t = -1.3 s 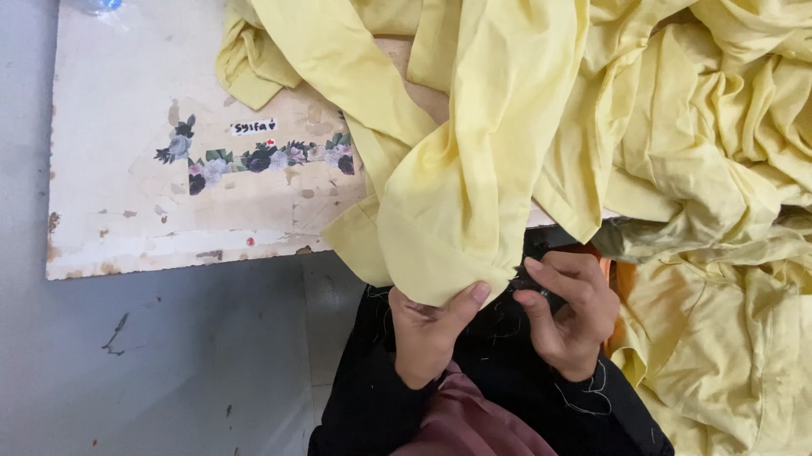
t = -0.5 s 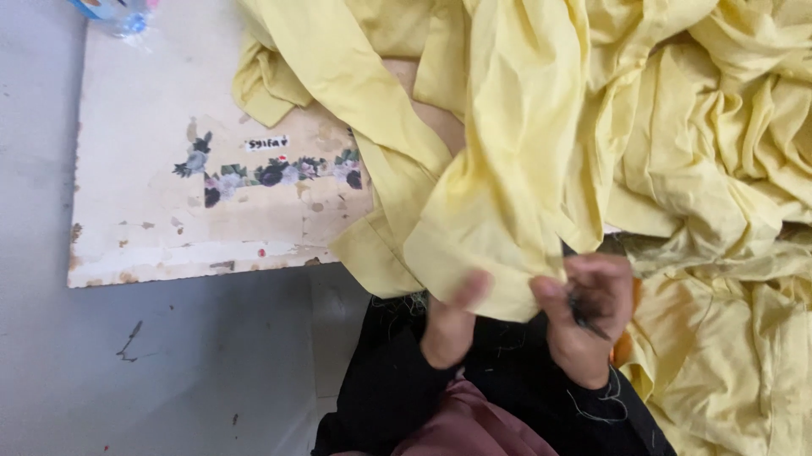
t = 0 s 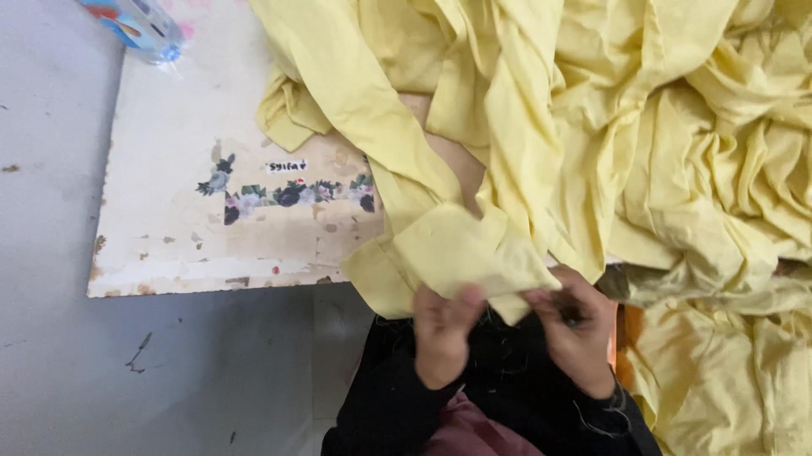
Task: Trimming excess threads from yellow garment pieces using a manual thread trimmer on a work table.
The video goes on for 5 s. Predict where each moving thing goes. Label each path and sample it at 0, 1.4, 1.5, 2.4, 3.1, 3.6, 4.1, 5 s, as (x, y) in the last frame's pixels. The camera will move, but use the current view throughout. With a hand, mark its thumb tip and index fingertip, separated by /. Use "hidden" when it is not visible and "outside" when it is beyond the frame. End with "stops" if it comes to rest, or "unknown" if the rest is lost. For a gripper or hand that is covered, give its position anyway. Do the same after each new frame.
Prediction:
yellow long-sleeved shirt: (507, 177) (528, 185) (528, 182) (528, 187) (538, 182) (483, 164) (480, 167) (474, 163)
black and teal thread trimmer: (571, 313) (543, 297) (571, 312) (653, 279) (681, 286) (641, 223) (688, 275) (660, 315)
left hand: (478, 294)/(462, 259) (486, 321)/(477, 358) (490, 324)/(487, 345) (474, 278)/(488, 261) (540, 269)/(550, 254) (534, 278)/(542, 270) (538, 288)/(538, 301) (533, 282)/(529, 302)
right hand: (527, 294)/(541, 282) (522, 289)/(530, 290) (556, 326)/(564, 286) (634, 289)/(640, 247) (649, 278)/(611, 225) (595, 186)/(614, 156) (632, 234)/(620, 269) (615, 271)/(597, 298)

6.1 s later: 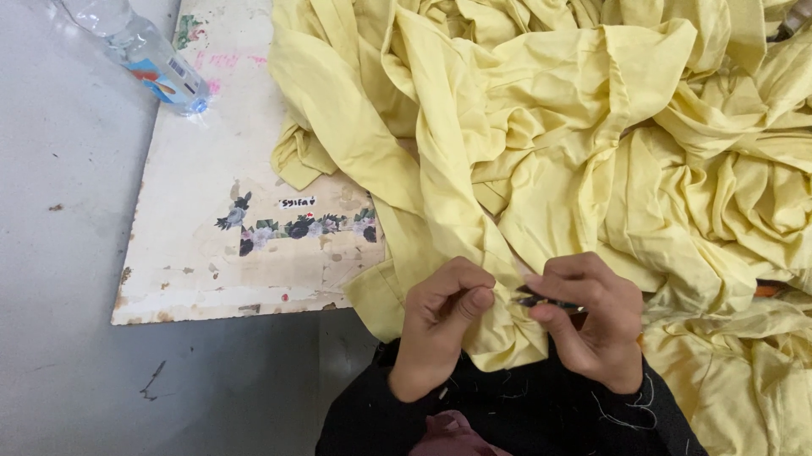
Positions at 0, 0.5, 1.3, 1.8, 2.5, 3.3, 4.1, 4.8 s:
yellow long-sleeved shirt: (450, 196) (450, 195) (444, 201) (432, 193) (433, 183) (436, 185) (437, 177) (426, 182)
black and teal thread trimmer: (548, 301) (533, 298) (606, 227) (621, 220) (542, 305) (535, 315) (545, 309) (524, 306)
left hand: (489, 289)/(492, 299) (490, 290)/(503, 288) (430, 333)/(457, 310) (415, 246)/(388, 235) (429, 278)/(448, 289) (461, 290)/(451, 297) (413, 265)/(406, 269) (398, 294)/(377, 261)
right hand: (533, 303)/(535, 281) (517, 303)/(518, 294) (588, 244)/(551, 223) (565, 198)/(590, 212) (494, 287)/(498, 271) (484, 300)/(480, 283) (494, 335)/(501, 254) (485, 322)/(500, 249)

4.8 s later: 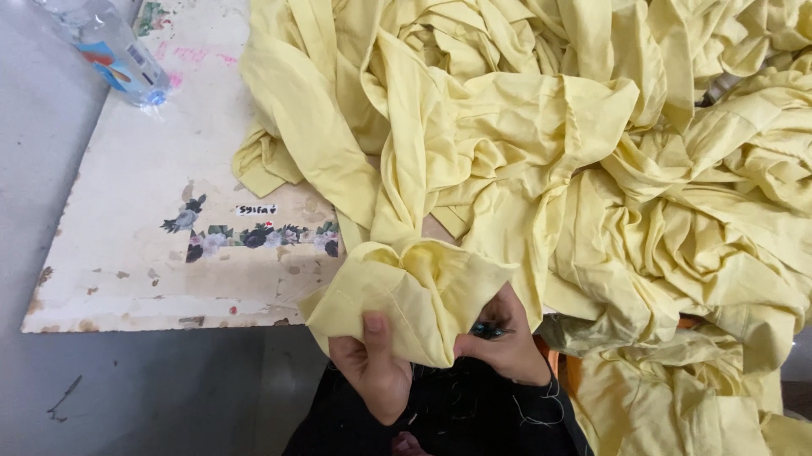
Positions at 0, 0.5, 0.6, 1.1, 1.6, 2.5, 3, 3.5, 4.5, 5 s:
yellow long-sleeved shirt: (403, 203) (409, 203) (401, 197) (405, 200) (401, 202) (402, 197) (398, 199) (408, 197) (403, 187) (400, 184)
black and teal thread trimmer: (488, 331) (526, 324) (522, 320) (510, 306) (516, 330) (521, 334) (528, 335) (495, 346) hidden hidden
left hand: (370, 314)/(349, 278) (408, 337)/(363, 288) (402, 317)/(361, 276) (383, 302)/(417, 303) (484, 349)/(465, 315) (439, 313)/(445, 328) (452, 316)/(440, 315) (445, 298)/(430, 307) (433, 292)/(414, 284) unknown
right hand: (450, 345)/(469, 273) (469, 316)/(492, 277) (473, 320)/(501, 279) (460, 290)/(512, 302) (490, 289)/(480, 292) (484, 308)/(481, 306) (490, 314)/(474, 310) (461, 324)/(446, 319) (440, 289)/(437, 311) unknown

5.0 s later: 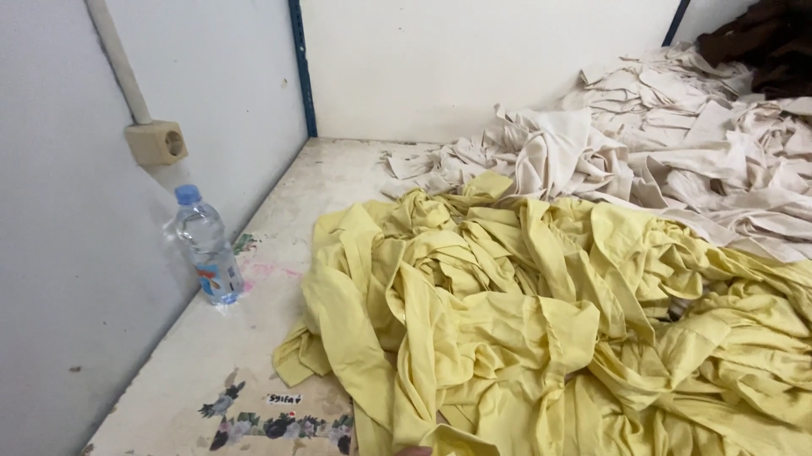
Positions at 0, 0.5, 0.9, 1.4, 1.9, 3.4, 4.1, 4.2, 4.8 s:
yellow long-sleeved shirt: (417, 366) (416, 365) (417, 374) (415, 372) (413, 372) (426, 396) (418, 394) (414, 390) (371, 396)

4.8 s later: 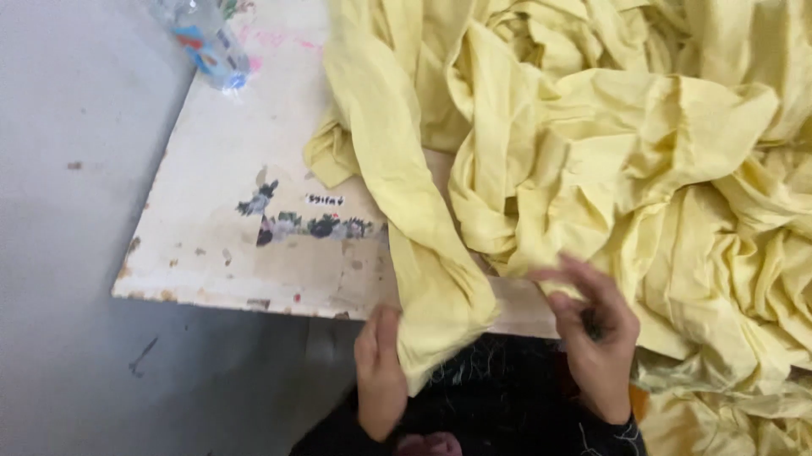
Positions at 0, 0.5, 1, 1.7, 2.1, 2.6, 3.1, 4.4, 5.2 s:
black and teal thread trimmer: (593, 323) (581, 337) (564, 353) (546, 380) (533, 348) (524, 347) (519, 346) (532, 334) (599, 289)
left hand: (391, 313)/(413, 319) (436, 319)/(407, 291) (484, 353)/(480, 317) (470, 352)/(425, 307) (467, 350)/(422, 305) (463, 346)/(402, 290) (467, 347)/(412, 296) (471, 325)/(442, 270) (470, 289)/(477, 247)
right hand: (550, 285)/(551, 257) (527, 326)/(533, 287) (519, 327)/(522, 289) (510, 386)/(536, 315) (485, 367)/(514, 291) (498, 354)/(516, 334) (501, 350)/(505, 333) (497, 321)/(497, 298) (562, 257)/(555, 252)

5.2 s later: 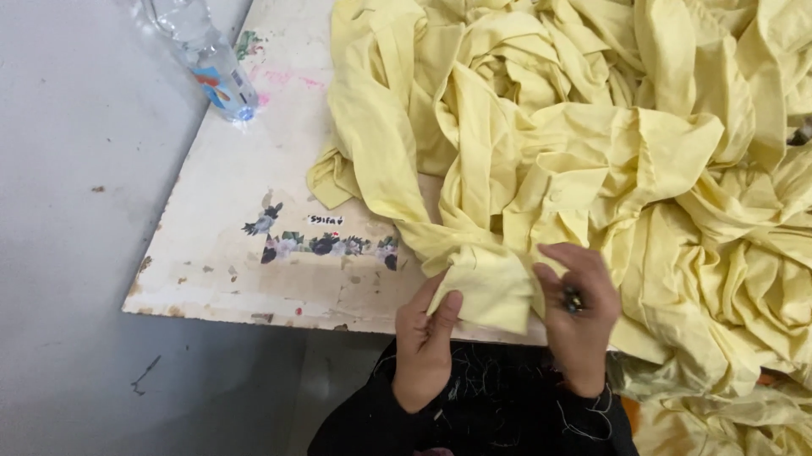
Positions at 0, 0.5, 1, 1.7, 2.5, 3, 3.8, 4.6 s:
yellow long-sleeved shirt: (412, 222) (418, 229) (421, 233) (420, 232) (419, 214) (417, 217) (427, 208) (414, 211)
black and teal thread trimmer: (572, 299) (590, 368) (522, 375) (499, 321) (602, 301) (575, 285) (579, 247) (544, 316)
left hand: (456, 297)/(462, 262) (468, 329)/(475, 292) (464, 332)/(503, 326) (461, 328)/(500, 302) (466, 283)/(442, 262) (451, 312)/(428, 246) (431, 293)/(468, 293) (492, 307)/(468, 260)
right hand: (539, 271)/(533, 266) (538, 356)/(529, 344) (477, 330)/(481, 318) (485, 330)/(496, 310) (583, 279)/(554, 283) (576, 262)/(579, 273) (542, 233)/(539, 236) (498, 293)/(494, 298)

